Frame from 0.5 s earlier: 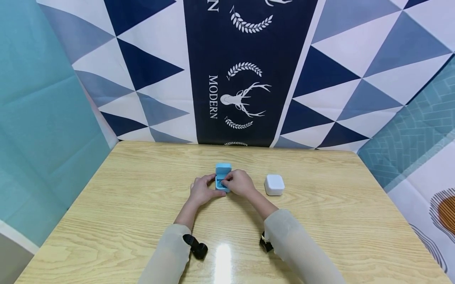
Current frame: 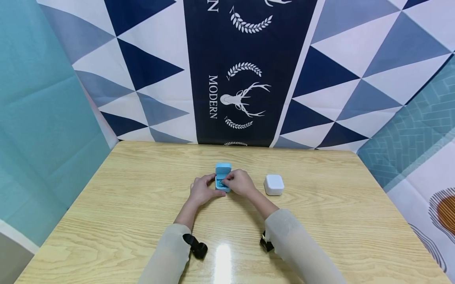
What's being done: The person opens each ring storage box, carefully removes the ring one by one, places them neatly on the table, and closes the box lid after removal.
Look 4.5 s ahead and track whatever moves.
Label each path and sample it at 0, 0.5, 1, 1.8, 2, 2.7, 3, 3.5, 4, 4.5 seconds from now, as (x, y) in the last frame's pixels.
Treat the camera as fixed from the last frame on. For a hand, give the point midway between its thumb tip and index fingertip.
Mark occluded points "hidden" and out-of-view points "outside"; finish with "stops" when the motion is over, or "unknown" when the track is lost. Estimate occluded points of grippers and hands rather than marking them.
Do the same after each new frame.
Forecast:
small metal ring: (221, 183) (224, 183) (225, 183) (224, 183) (224, 184) (225, 185) (224, 186) (224, 187) (223, 190) (222, 193)

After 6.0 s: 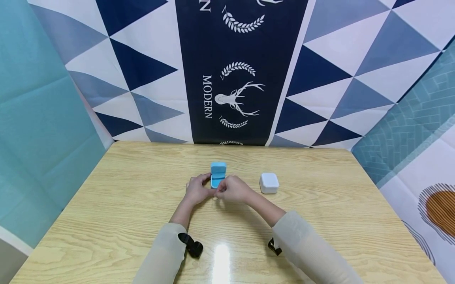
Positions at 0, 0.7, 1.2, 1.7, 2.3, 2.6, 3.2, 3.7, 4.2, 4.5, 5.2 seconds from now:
small metal ring: (215, 198) (212, 202) (211, 204) (211, 206) (209, 209) (208, 209) (208, 211) (207, 214) (207, 214) (206, 215) (206, 218)
right hand: (223, 197) (222, 201) (221, 204) (220, 205) (219, 208) (219, 209) (217, 210) (216, 212) (217, 213) stops

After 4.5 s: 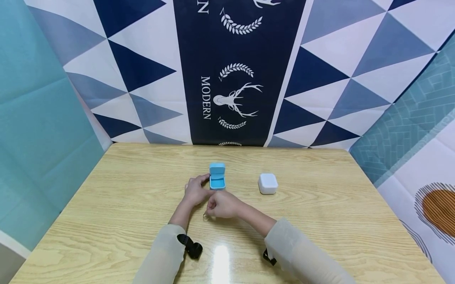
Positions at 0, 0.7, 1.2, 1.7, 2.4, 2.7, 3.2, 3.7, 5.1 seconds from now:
right hand: (215, 215) (214, 216) (214, 217) (213, 219) (212, 220) (212, 220) (211, 221) (211, 221) (225, 197)

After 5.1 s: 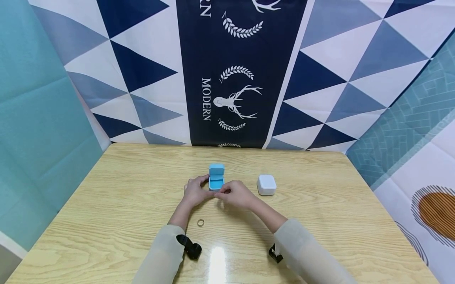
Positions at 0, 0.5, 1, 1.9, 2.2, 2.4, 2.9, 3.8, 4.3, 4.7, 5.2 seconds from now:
right hand: (224, 197) (229, 192) (231, 186) (231, 174) (231, 170) (231, 167) (230, 164) (227, 164) stops

